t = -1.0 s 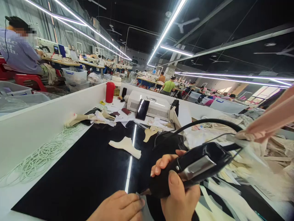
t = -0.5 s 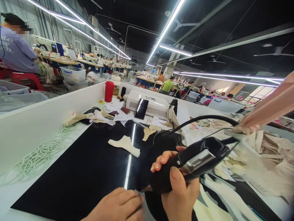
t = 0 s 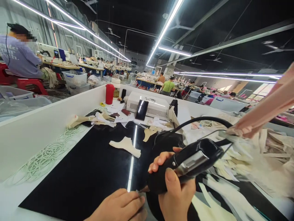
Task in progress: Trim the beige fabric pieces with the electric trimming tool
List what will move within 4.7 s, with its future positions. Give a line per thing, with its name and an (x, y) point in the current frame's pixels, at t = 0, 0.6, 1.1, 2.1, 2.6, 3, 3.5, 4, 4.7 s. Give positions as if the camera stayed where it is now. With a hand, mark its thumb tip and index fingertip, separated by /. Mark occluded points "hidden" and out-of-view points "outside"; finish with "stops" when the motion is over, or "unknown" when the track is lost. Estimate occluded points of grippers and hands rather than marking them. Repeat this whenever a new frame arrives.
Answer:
black electric trimming tool: (185, 166) (188, 165) (254, 218) (247, 215) (244, 214) (245, 213) (243, 211) (245, 219) (188, 198)
thin grayish fabric piece: (147, 210) (148, 213) (146, 214) (146, 213) (147, 212) (140, 207) (140, 206) (139, 205) (128, 215)
left hand: (142, 212)/(145, 211) (144, 218)/(149, 213) outside/(151, 216) outside/(152, 215) outside outside outside outside outside/(113, 219)
right hand: (168, 166)/(175, 153) (173, 164)/(179, 154) (231, 214)/(224, 186) (221, 208)/(222, 186) (220, 203)/(221, 186) (221, 202)/(222, 185) (220, 201)/(222, 184) (221, 205)/(222, 189) (168, 197)/(173, 172)

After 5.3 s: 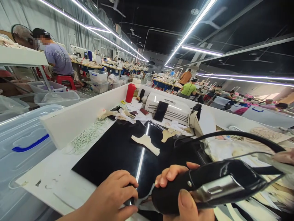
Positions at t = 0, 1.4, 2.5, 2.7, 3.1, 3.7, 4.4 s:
black electric trimming tool: (206, 187) (201, 188) (200, 189) (200, 189) (232, 188) (215, 179) (210, 185)
thin grayish fabric piece: (144, 204) (140, 210) (135, 213) (137, 212) (153, 205) (153, 202) (151, 203)
left hand: (135, 206)/(136, 203) (131, 210)/(134, 212) (129, 204)/(134, 203) (128, 203)/(135, 206) (145, 200)/(155, 192) outside/(160, 192) outside/(160, 191)
right hand: (185, 182)/(189, 166) (179, 184)/(185, 166) unknown

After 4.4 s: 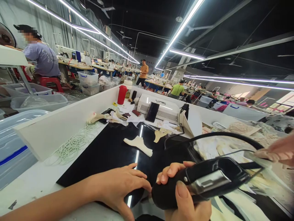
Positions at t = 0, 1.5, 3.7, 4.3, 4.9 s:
black electric trimming tool: (198, 183) (220, 182) hidden (208, 182) (206, 179)
thin grayish fabric piece: (145, 207) (137, 191) (139, 183) (145, 186) (144, 198)
left hand: outside/(154, 194) (138, 181)/(146, 177) (136, 203)/(150, 186) (137, 185)/(141, 188) (139, 203)/(147, 199)
right hand: (180, 175)/(186, 166) (198, 171)/(206, 165) unknown

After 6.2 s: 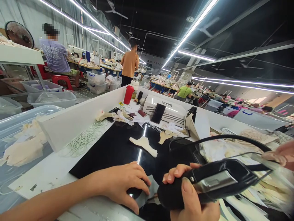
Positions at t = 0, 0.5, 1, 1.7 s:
black electric trimming tool: (205, 184) (205, 188) (230, 192) (244, 198)
thin grayish fabric piece: (147, 195) (147, 195) (151, 197) (153, 197)
left hand: (144, 219)/(151, 201) outside/(149, 203) outside/(161, 207) outside/(160, 209)
right hand: (184, 174)/(192, 168) (186, 179)/(193, 171) (202, 176)/(213, 173) (216, 178)/(228, 178)

